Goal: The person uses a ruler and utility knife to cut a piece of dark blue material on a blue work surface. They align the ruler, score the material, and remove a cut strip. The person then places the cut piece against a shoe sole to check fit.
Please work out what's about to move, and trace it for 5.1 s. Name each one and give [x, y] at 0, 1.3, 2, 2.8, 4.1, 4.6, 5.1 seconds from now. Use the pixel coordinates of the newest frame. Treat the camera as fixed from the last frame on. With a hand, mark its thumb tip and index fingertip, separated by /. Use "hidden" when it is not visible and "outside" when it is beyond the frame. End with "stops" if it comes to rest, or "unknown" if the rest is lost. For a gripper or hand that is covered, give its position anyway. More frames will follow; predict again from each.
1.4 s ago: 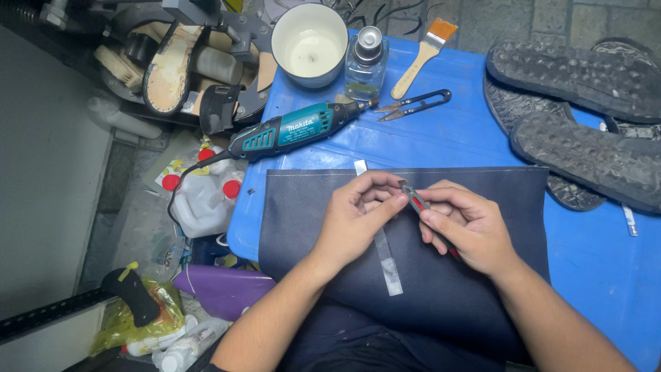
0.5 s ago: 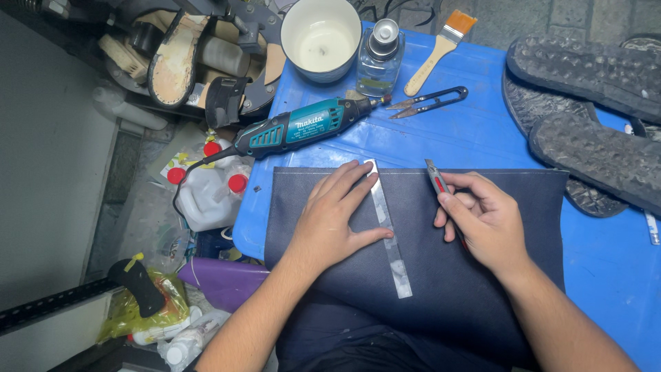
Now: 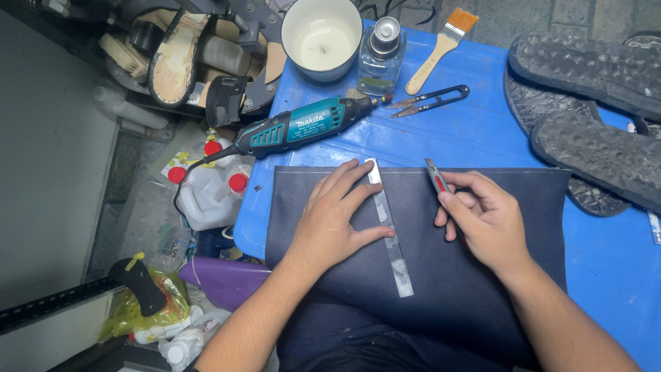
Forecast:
grey and red utility knife: [446, 202] [444, 203] [427, 214] [402, 212] [403, 211] [398, 215] [401, 228]
right hand: [443, 198]/[438, 179] [438, 200]/[434, 182] [416, 205]/[416, 188] [391, 204]/[394, 184] [389, 198]/[395, 194] [385, 202]/[387, 194] [389, 220]/[392, 206]

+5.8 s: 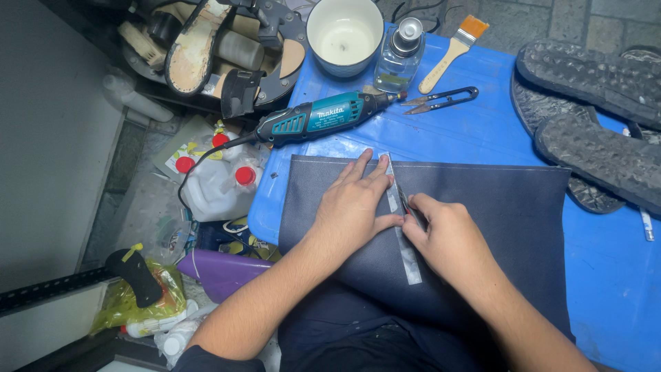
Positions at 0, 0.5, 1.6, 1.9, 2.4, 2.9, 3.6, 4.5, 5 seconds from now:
grey and red utility knife: [417, 223] [420, 232] [428, 229] [414, 196] [412, 193] [417, 223] [425, 251] [413, 187] [408, 188]
right hand: [406, 217]/[407, 204] [407, 229]/[409, 214] [419, 225]/[422, 210] [408, 195]/[410, 180] [402, 189]/[404, 178] [405, 220]/[409, 214] [411, 246]/[413, 234] [406, 185]/[409, 175] [398, 184]/[402, 180]

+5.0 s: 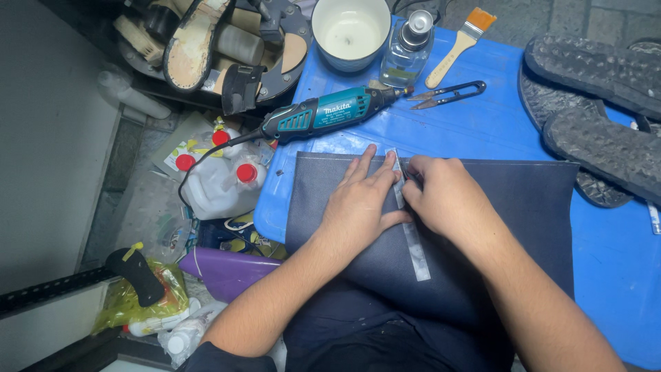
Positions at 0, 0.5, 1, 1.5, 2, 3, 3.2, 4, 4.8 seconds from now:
grey and red utility knife: [417, 185] [423, 213] [430, 235] [436, 242] [462, 181] [445, 169] [458, 172] [521, 193] [572, 234]
metal ruler: [407, 215] [406, 214] [405, 215] [406, 214] [405, 211] [403, 208] [403, 208] [398, 218] [387, 230]
left hand: [409, 222]/[395, 175] [408, 221]/[393, 173] [412, 223]/[395, 174] [412, 222]/[395, 174] [408, 221]/[400, 162] [403, 220]/[402, 173] [403, 219]/[401, 173] [397, 224]/[401, 150] [383, 236]/[389, 158]
right hand: [407, 181]/[410, 177] [413, 214]/[417, 211] [418, 232]/[421, 225] [424, 239]/[425, 225] [442, 194]/[453, 175] [424, 178]/[426, 167] [432, 180]/[429, 175] [487, 201]/[491, 176] [526, 234]/[564, 201]

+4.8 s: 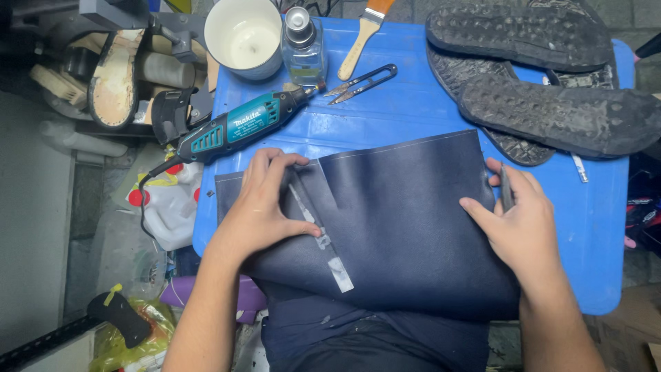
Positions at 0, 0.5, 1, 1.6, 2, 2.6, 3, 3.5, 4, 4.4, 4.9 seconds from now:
grey and red utility knife: [506, 193] [510, 196] [496, 185] [471, 170] stops
metal ruler: [319, 230] [425, 202] [428, 198] [411, 200] [414, 198] stops
dark blue leather sheet: [367, 229] [363, 231] [365, 227] [348, 233] stops
left hand: [319, 236]/[304, 159] [433, 193]/[436, 147] [424, 215]/[408, 137] [409, 213]/[405, 142] [411, 212]/[413, 144] stops
right hand: [464, 203]/[494, 162] [466, 203]/[500, 166] [473, 181]/[480, 183] [440, 180]/[448, 161] stops

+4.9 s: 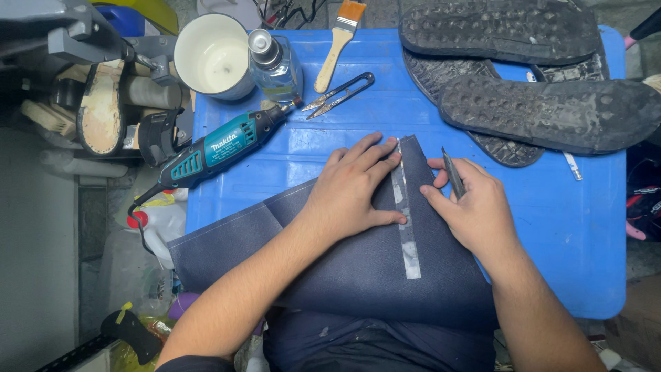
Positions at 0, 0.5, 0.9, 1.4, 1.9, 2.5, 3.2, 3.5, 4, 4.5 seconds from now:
grey and red utility knife: [454, 177] [456, 178] [464, 189] [517, 207] [442, 184] [430, 188] [424, 195] [426, 209] [433, 235] [435, 253]
left hand: [400, 225]/[396, 154] [400, 225]/[397, 154] [400, 225]/[396, 153] [403, 219]/[396, 163] [407, 206]/[394, 157] stops
right hand: [424, 191]/[430, 163] [425, 190]/[431, 163] [465, 174]/[471, 130] [501, 196]/[515, 150] [422, 168]/[424, 154] [410, 169]/[414, 154] [406, 173]/[408, 163] [407, 186]/[410, 176] [411, 208]/[415, 200] [415, 224]/[418, 215]

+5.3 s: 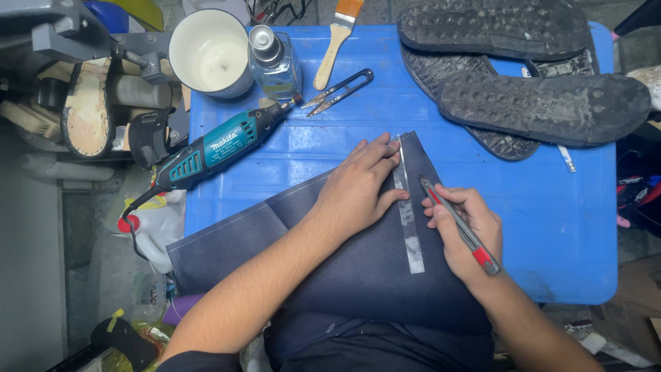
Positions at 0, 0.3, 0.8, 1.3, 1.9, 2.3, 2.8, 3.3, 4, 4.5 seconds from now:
grey and red utility knife: [460, 226] [443, 177] [427, 181] [436, 240] [436, 250] [455, 232] [439, 177] [428, 193] [436, 249] [461, 229]
left hand: [407, 199]/[396, 159] [407, 199]/[398, 159] [406, 198]/[395, 160] [405, 196]/[393, 160] [406, 198]/[394, 161] [408, 197]/[397, 157] [408, 198]/[397, 157] [407, 196]/[396, 157] [406, 197]/[395, 157] [400, 197]/[397, 146]
right hand: [438, 205]/[435, 190] [421, 162]/[421, 147] [408, 164]/[412, 152] [414, 215]/[419, 206] [416, 227]/[419, 219] [432, 209]/[434, 193] [418, 162]/[417, 146] [409, 176]/[414, 165] [416, 228]/[419, 218] [435, 204]/[432, 185]

